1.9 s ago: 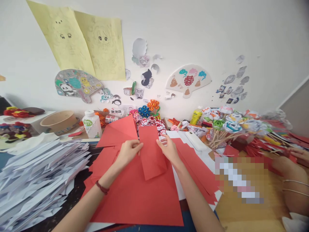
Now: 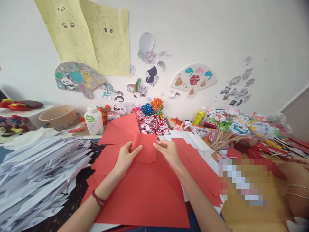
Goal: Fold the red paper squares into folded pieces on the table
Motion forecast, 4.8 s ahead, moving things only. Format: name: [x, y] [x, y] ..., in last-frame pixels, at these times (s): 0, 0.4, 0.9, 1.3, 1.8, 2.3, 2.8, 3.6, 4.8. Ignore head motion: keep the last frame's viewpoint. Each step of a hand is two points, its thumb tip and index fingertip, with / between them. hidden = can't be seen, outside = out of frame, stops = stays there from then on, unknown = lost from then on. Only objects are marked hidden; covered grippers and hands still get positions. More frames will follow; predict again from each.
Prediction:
red paper piece: [144, 148] [142, 148] [142, 148] [142, 148] [142, 149] [141, 149] [143, 150] [145, 148] [151, 177]
left hand: [143, 145]/[142, 144] [139, 143]/[138, 147] [139, 144]/[136, 149] [139, 144]/[135, 150] [139, 142]/[140, 143] [138, 142]/[139, 141] [136, 143]/[136, 146] [134, 143]/[136, 147] [141, 160]/[139, 167]
right hand: [154, 144]/[153, 145] [153, 144]/[149, 148] [152, 145]/[149, 153] [152, 145]/[151, 154] [152, 145]/[152, 154] [152, 146]/[151, 154] [154, 145]/[156, 153] [155, 144]/[157, 152] [149, 157]/[151, 162]

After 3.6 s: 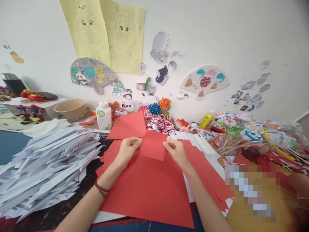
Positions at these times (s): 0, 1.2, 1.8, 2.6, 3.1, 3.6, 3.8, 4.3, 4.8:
red paper piece: [154, 146] [159, 174] [161, 161] [147, 163] [150, 155] [148, 156] [156, 158] [159, 156] [157, 167]
left hand: [143, 140]/[145, 144] [150, 157]/[147, 163] [140, 139]/[142, 143] [145, 143]/[141, 151] [145, 139]/[144, 146] [149, 144]/[149, 150] [149, 142]/[150, 148] [149, 144]/[147, 138] [147, 144]/[150, 136]
right hand: [164, 142]/[164, 151] [157, 154]/[159, 160] [165, 145]/[165, 149] [164, 153]/[164, 157] [165, 146]/[154, 144] [160, 151]/[154, 141] [160, 148]/[157, 139] [160, 146]/[158, 146] [156, 154]/[164, 159]

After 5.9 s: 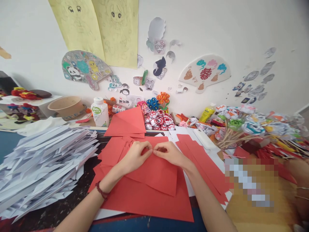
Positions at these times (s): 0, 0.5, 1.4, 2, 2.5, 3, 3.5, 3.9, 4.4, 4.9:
red paper piece: [152, 171] [148, 168] [148, 153] [147, 155] [149, 156] [145, 158] [117, 147] [143, 144] [158, 137] [154, 145]
red paper square: hidden [167, 172] [169, 162] [169, 159] [170, 162] stops
left hand: [151, 150]/[151, 154] [151, 146]/[152, 150] [141, 146]/[136, 150] [144, 152]/[134, 158] [146, 159]/[136, 168] [141, 161]/[130, 171] [108, 147]/[101, 156] [134, 142]/[126, 153] [151, 147]/[157, 139] [153, 144]/[153, 145]
right hand: [154, 151]/[153, 155] [156, 148]/[155, 151] [159, 142]/[161, 146] [160, 144]/[162, 149] [160, 145]/[161, 150] [163, 142]/[163, 148] [160, 148]/[163, 147] [158, 140]/[155, 140] [163, 136]/[158, 143] [157, 142]/[158, 148]

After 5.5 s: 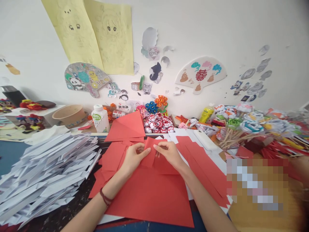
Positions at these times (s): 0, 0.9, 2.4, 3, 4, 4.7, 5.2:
red paper piece: [150, 152] [151, 159] [151, 166] [158, 153] [151, 154] [156, 148] [155, 166]
left hand: [151, 149]/[150, 151] [147, 144]/[145, 154] [151, 153]/[146, 160] [145, 154]/[144, 162] [147, 148]/[148, 152] [142, 145]/[143, 147] [149, 153]/[149, 158]
right hand: [155, 145]/[156, 153] [153, 153]/[159, 161] [153, 148]/[152, 151] [166, 138]/[165, 139] [155, 145]/[155, 150] [166, 137]/[166, 141] [153, 156]/[152, 159]

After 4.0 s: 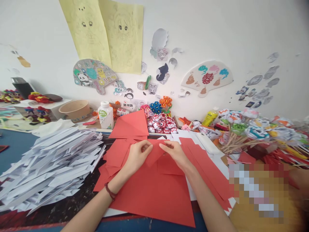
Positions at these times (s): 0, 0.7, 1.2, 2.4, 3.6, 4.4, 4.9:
red paper piece: [156, 153] [161, 148] [160, 165] [155, 155] [159, 159] [159, 160] [159, 157]
left hand: [152, 146]/[152, 150] [147, 143]/[148, 146] [154, 152]/[153, 157] [154, 147]/[157, 153] [159, 157]/[148, 160] [158, 150]/[156, 155] [154, 152]/[153, 156]
right hand: [161, 145]/[160, 149] [172, 138]/[171, 142] [158, 155]/[156, 158] [161, 145]/[164, 154] unknown

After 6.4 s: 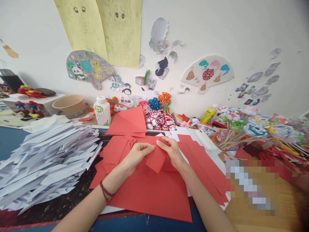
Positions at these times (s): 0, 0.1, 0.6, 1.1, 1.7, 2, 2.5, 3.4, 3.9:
red paper piece: [157, 157] [158, 157] [162, 151] [151, 135] [153, 143] [152, 143] [154, 142] [157, 138] [158, 139]
left hand: [156, 146]/[156, 153] [156, 146]/[156, 154] [155, 151]/[161, 151] [152, 141]/[149, 148] [152, 148]/[149, 150] [152, 150]/[150, 151] [150, 148]/[143, 153] [141, 141]/[141, 144] [156, 146]/[157, 143]
right hand: [158, 141]/[161, 146] [159, 141]/[159, 145] [157, 148]/[158, 151] [156, 146]/[152, 144] [158, 149]/[158, 151] [157, 150]/[157, 153] [157, 148]/[158, 152] [163, 143]/[164, 148] [161, 145]/[163, 149]

